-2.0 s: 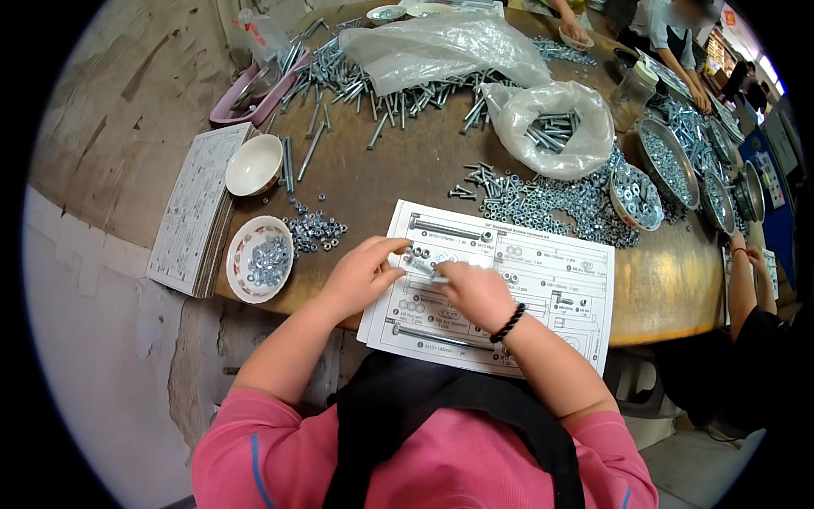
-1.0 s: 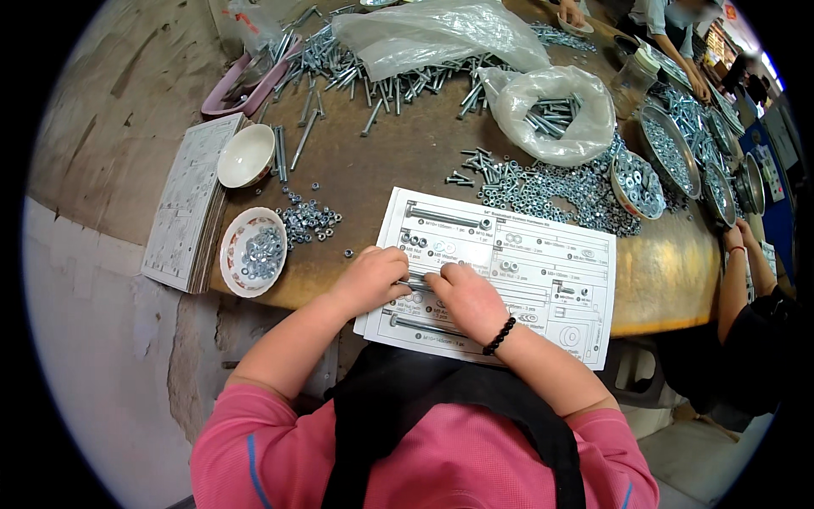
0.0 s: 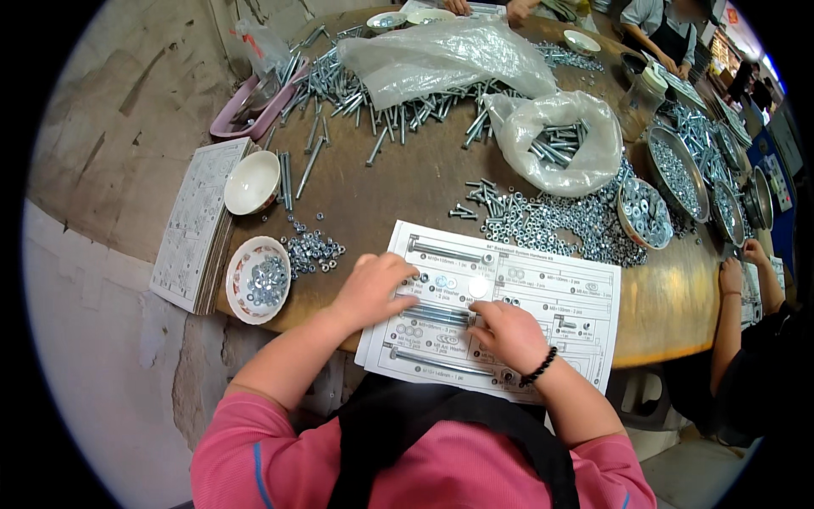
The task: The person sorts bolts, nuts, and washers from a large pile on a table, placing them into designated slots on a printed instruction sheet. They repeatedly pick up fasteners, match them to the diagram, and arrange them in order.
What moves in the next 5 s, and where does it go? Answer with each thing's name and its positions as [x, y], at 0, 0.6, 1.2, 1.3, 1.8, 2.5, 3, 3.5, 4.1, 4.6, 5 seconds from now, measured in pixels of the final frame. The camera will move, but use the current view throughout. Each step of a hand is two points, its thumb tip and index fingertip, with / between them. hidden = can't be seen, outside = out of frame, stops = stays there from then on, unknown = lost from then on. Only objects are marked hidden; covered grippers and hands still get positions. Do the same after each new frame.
bunch of long silver bolts: hidden hidden [372, 172] [365, 181] [352, 204] [562, 285] [502, 326] [519, 326] stops
left hand: [411, 302]/[414, 276] [405, 136]/[377, 131] [360, 185]/[355, 184] [352, 194]/[346, 193] [346, 221]/[337, 215] [482, 311]/[491, 279] [488, 347]/[505, 312] [489, 332]/[501, 314] [488, 333]/[491, 327] [489, 331]/[501, 316] [492, 334]/[504, 316]
right hand: [474, 330]/[475, 311] [485, 341]/[485, 324] [473, 335]/[473, 321] [474, 336]/[472, 320] [464, 342]/[463, 325] [537, 291]/[528, 286] [517, 336]/[516, 327] [533, 347]/[542, 322] [545, 335]/[548, 327] [540, 340]/[544, 327] [538, 342]/[544, 329]

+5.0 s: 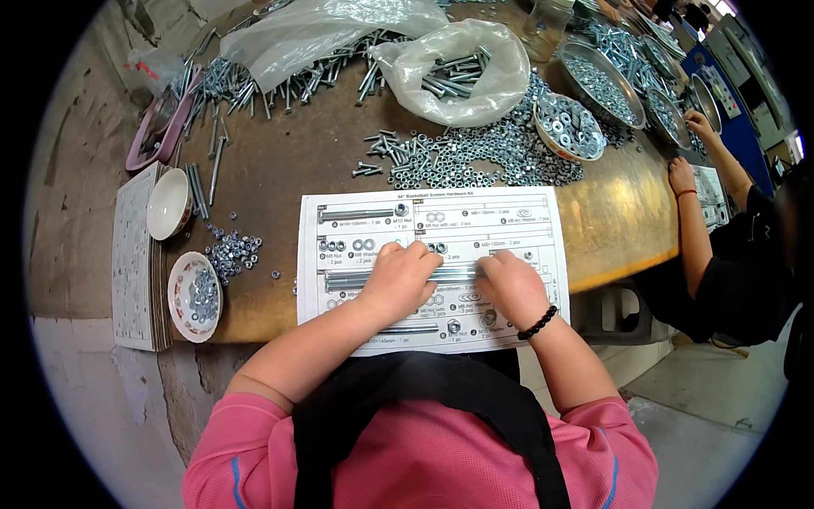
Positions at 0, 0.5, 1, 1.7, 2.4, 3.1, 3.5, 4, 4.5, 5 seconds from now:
printed hardware kit sheet: [432, 267] [432, 268] [432, 265] [438, 264] [500, 266] [594, 265] [621, 237] [628, 238] stops
bunch of long silver bolts: [356, 279] [356, 279] [362, 282] [362, 281] [445, 280] [568, 275] [602, 250] [609, 249] stops
bunch of long silver bolts: [452, 272] [451, 274] [449, 270] [449, 272] [524, 271] [620, 259] [640, 232] [645, 233] stops
left hand: [431, 287]/[438, 265] [319, 270]/[313, 244] [297, 276]/[299, 253] [299, 277]/[302, 256] [375, 274]/[378, 255] [503, 327]/[521, 290] [460, 345]/[484, 310] [406, 205]/[406, 180] [376, 93]/[352, 88] [353, 105]/[347, 103]
right hand: [483, 284]/[486, 269] [571, 298]/[579, 280] [566, 303]/[574, 291] [553, 272]/[564, 253] [625, 300]/[615, 290] [624, 308]/[615, 289] [647, 277]/[636, 262] [658, 284]/[661, 277] [465, 234]/[463, 229] [465, 235]/[463, 229]

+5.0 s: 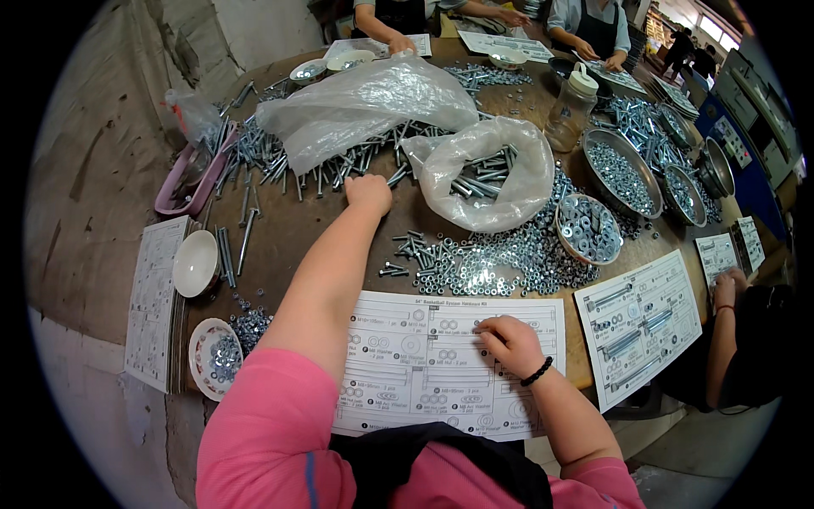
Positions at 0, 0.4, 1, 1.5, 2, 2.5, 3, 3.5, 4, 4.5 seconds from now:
bunch of long silver bolts: [392, 181] [363, 246] [380, 346] [371, 364] [376, 371] stops
bunch of long silver bolts: hidden hidden hidden hidden hidden hidden hidden hidden [328, 223] [405, 303]
left hand: [382, 193]/[376, 189] [349, 262]/[343, 257] [365, 357]/[364, 342] [345, 372]/[343, 362] [356, 376]/[359, 358] [334, 339]/[329, 318] [338, 196]/[321, 185] [337, 179]/[333, 181] [318, 240]/[309, 239] [395, 318]/[388, 309]
right hand: [482, 336]/[481, 329] [482, 331]/[482, 324] [412, 365]/[424, 354] [448, 353]/[449, 348] [407, 381]/[406, 361] [429, 360]/[430, 342] [444, 340]/[444, 330] [441, 343]/[440, 335] [441, 338]/[440, 330] [430, 335]/[423, 312]

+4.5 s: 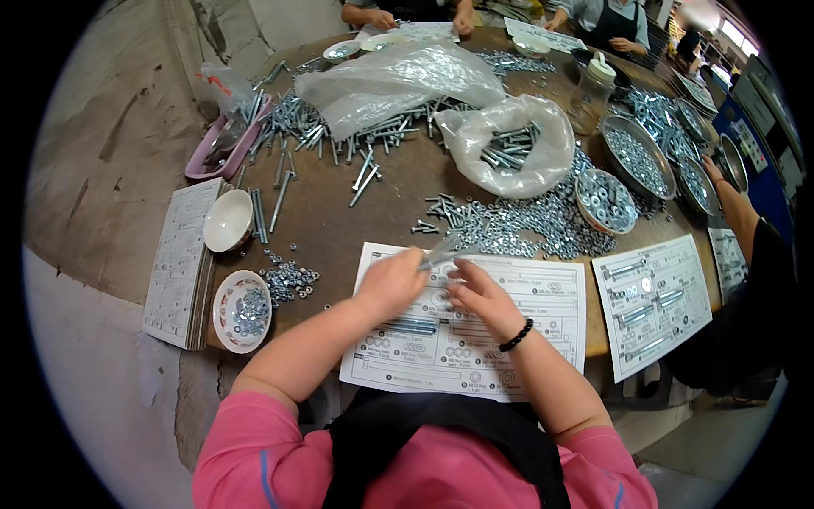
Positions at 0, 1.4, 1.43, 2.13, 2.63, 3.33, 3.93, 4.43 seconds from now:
bunch of long silver bolts: [436, 253] [488, 332] stops
short silver bolt: hidden hidden hidden hidden [414, 228] [527, 323] stops
small silver nut: hidden hidden hidden hidden [540, 249] [551, 324] stops
left hand: [424, 272]/[417, 264] [460, 342]/[469, 320] [460, 342]/[469, 320] [440, 287]/[439, 269] [410, 234]/[407, 229] [518, 322]/[518, 321] [482, 320]/[487, 302] [362, 322]/[350, 291]
right hand: [457, 288]/[451, 268] [504, 345]/[513, 317] [504, 346]/[512, 318] [517, 321]/[519, 307] [543, 255]/[545, 253] [549, 331]/[556, 323] [591, 269]/[594, 263] [594, 204]/[595, 196]

